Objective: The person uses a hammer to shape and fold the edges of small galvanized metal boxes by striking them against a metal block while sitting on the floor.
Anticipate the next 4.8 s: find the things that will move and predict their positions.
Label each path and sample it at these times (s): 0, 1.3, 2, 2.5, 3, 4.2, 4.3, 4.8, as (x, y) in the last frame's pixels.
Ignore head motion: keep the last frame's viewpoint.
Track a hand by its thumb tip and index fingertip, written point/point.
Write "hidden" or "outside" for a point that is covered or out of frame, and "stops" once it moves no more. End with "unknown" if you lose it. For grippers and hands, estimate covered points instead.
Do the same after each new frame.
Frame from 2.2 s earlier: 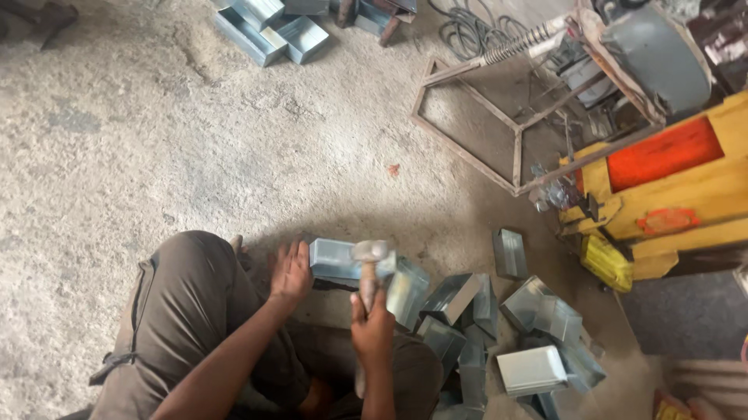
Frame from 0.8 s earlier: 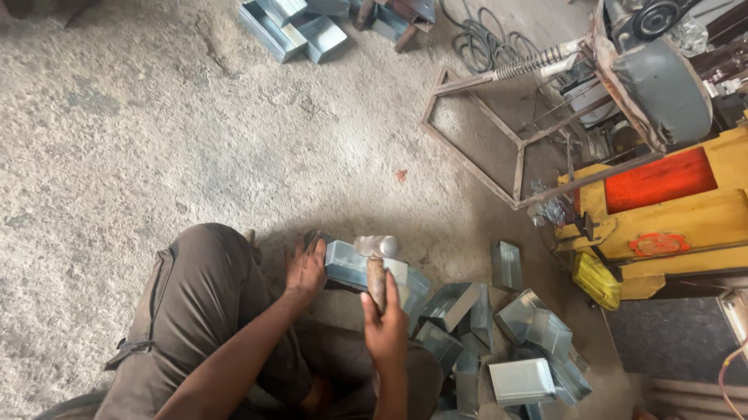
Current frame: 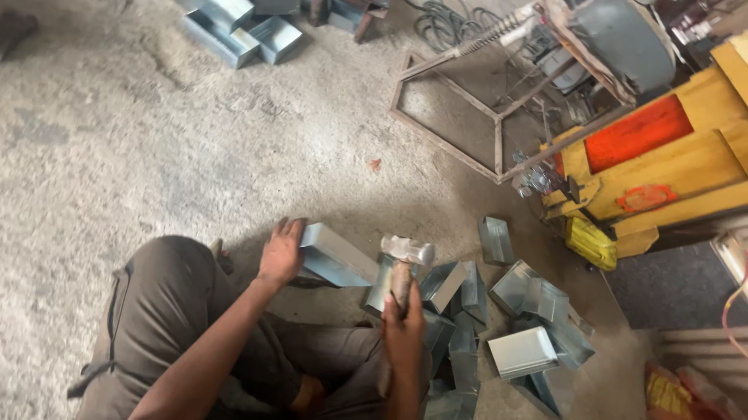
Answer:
wooden-handled hammer: (400, 286) (405, 261) (401, 293) (325, 272) (357, 282) (407, 262) (409, 250) (340, 247)
left hand: (296, 247)/(303, 227) (330, 238)/(334, 228) (308, 262)/(311, 238) (297, 268)/(297, 245) (296, 257)/(293, 238) (306, 264)/(298, 237) (307, 267)/(301, 246) (313, 271)/(306, 250)
right hand: (388, 297)/(410, 278) (394, 276)/(414, 244) (390, 308)/(411, 277) (313, 284)/(324, 255) (346, 294)/(366, 267) (396, 283)/(422, 244) (397, 274)/(429, 233) (339, 270)/(346, 232)

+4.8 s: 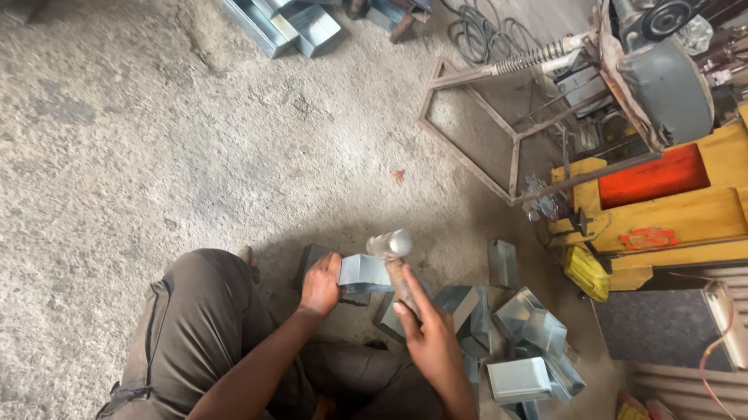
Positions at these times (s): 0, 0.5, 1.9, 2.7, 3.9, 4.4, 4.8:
wooden-handled hammer: (400, 282) (403, 298) (412, 319) (391, 314) (461, 296) (452, 315) (456, 312)
galvanized metal box: (367, 274) (365, 268) (349, 274) (358, 272) (363, 266) (357, 262) (364, 271)
left hand: (343, 285)/(340, 264) (340, 278)/(340, 258) (358, 268)/(359, 262) (314, 268)/(316, 245) (367, 253)/(373, 242) (334, 252)/(334, 223) (329, 280)/(327, 259)
right hand: (397, 307)/(407, 268) (396, 319)/(412, 287) (403, 329)/(419, 303) (377, 323)/(404, 297) (447, 315)/(474, 282) (441, 329)/(466, 301) (437, 331)/(470, 294)

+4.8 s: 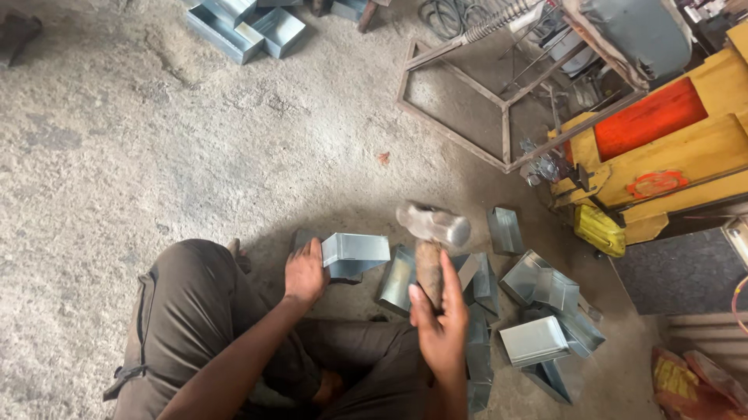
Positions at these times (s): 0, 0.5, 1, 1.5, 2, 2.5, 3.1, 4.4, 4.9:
wooden-handled hammer: (430, 272) (391, 254) (399, 280) (421, 277) (422, 274) (365, 258) (386, 270) (398, 281) (383, 293)
galvanized metal box: (354, 254) (354, 256) (351, 257) (321, 256) (360, 248) (353, 257) (354, 250) (317, 254) (313, 256)
left hand: (321, 266)/(317, 247) (319, 262)/(317, 251) (321, 252)/(322, 241) (326, 249)/(329, 237) (325, 263)/(322, 236) (322, 268)/(321, 251) (321, 254)/(323, 239) (325, 246)/(326, 240) (317, 250)/(314, 235)
right hand: (412, 292)/(443, 254) (383, 276)/(402, 237) (389, 296)/(408, 264) (407, 287)/(432, 262) (408, 295)/(433, 262) (362, 278)/(373, 240) (380, 289)/(395, 258) (388, 294)/(405, 268) (375, 301)/(392, 276)

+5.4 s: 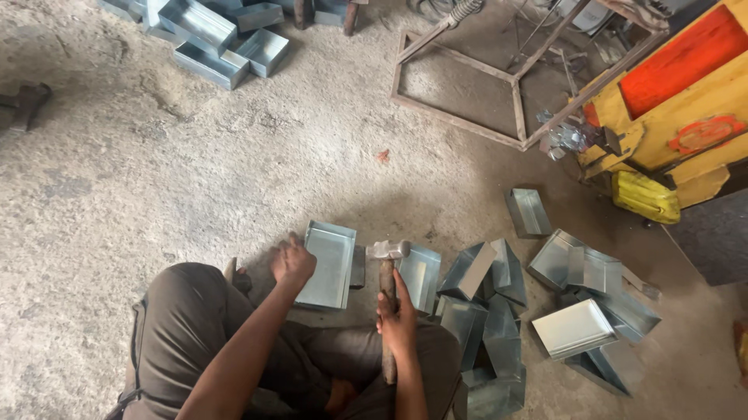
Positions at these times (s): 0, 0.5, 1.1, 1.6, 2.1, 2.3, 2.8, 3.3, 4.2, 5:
wooden-handled hammer: (388, 287) (375, 294) (368, 282) (392, 289) (393, 291) (396, 297) (425, 293) (423, 291) (403, 285) (386, 284)
galvanized metal box: (326, 265) (323, 250) (331, 232) (326, 245) outside hidden hidden hidden hidden hidden
galvanized metal box: (418, 278) (418, 278) (418, 278) (418, 278) (418, 278) (418, 278) (418, 278) (319, 266) (343, 239) (347, 243)
left hand: (301, 255)/(288, 235) (296, 277)/(293, 288) (331, 260)/(334, 275) (313, 270)/(320, 285) (283, 55)/(259, 54) (319, 186)/(307, 170) (383, 288)/(381, 283) (373, 281)/(362, 275) (344, 234)/(334, 204) (344, 244)/(339, 211)
right hand: (379, 296)/(395, 271) (366, 299)/(376, 272) (359, 294)/(377, 268) (383, 286)/(399, 272) (382, 288)/(400, 274) (386, 293)/(404, 282) (408, 295)/(438, 284) (405, 300)/(438, 279) (394, 294)/(410, 264) (383, 286)/(393, 265)

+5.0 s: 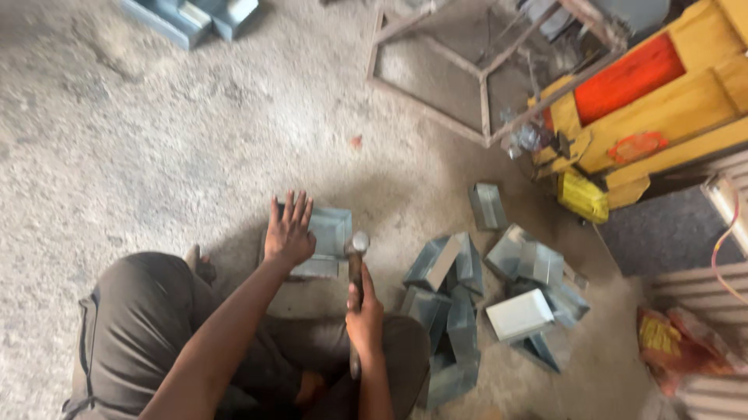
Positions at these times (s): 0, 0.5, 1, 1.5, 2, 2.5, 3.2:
wooden-handled hammer: (355, 280) (358, 269) (360, 272) (380, 287) (385, 267) (356, 284) (355, 282)
galvanized metal box: (313, 232) (303, 259) (306, 257) (311, 246) (305, 227) (305, 230) (303, 258)
left hand: (310, 234)/(308, 198) (299, 264)/(299, 221) (300, 260)/(301, 219) (313, 264)/(316, 242) (319, 236)/(309, 192) (316, 237)/(310, 196) (292, 232)/(292, 229)
right hand: (352, 283)/(364, 261) (356, 274)/(370, 250) (358, 278)/(370, 255) (375, 288)/(386, 269) (378, 282)/(394, 257) (353, 288)/(363, 265) (350, 290)/(365, 268)

